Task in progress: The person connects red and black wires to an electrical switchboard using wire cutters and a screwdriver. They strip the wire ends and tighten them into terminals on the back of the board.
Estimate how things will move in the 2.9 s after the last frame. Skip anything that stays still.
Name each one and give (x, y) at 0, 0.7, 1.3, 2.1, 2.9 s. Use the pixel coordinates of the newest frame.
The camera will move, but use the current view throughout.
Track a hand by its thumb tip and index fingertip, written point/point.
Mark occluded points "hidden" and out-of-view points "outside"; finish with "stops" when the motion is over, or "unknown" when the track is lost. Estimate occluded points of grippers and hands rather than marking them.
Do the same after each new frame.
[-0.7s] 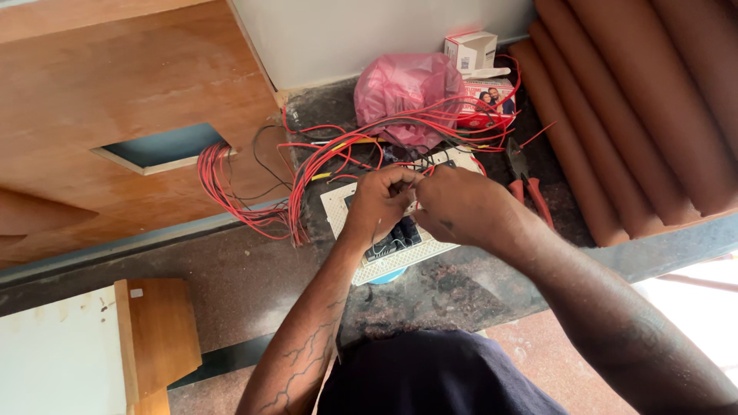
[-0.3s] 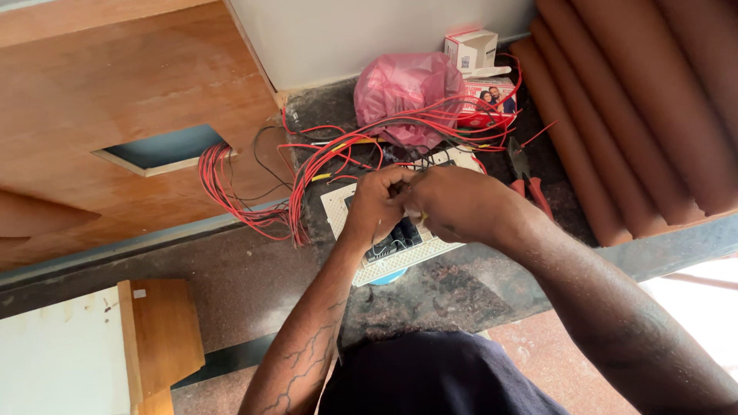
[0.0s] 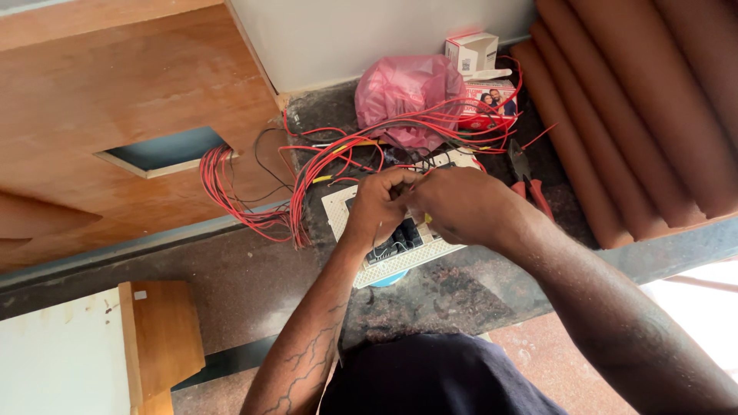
yellow-handled screwdriver: (424, 216) (467, 199) (443, 188) (463, 181) (448, 187)
short red wire: hidden (447, 185) (438, 204) (429, 199) (439, 213)
left hand: (418, 192)/(427, 184) (433, 205)/(427, 178) (421, 188)/(427, 176) (417, 193)/(417, 187) (428, 200)/(413, 208)
right hand: (434, 224)/(419, 214) (439, 190)/(439, 209) (435, 188)/(424, 179) (436, 208)/(432, 202) (438, 208)/(442, 204)

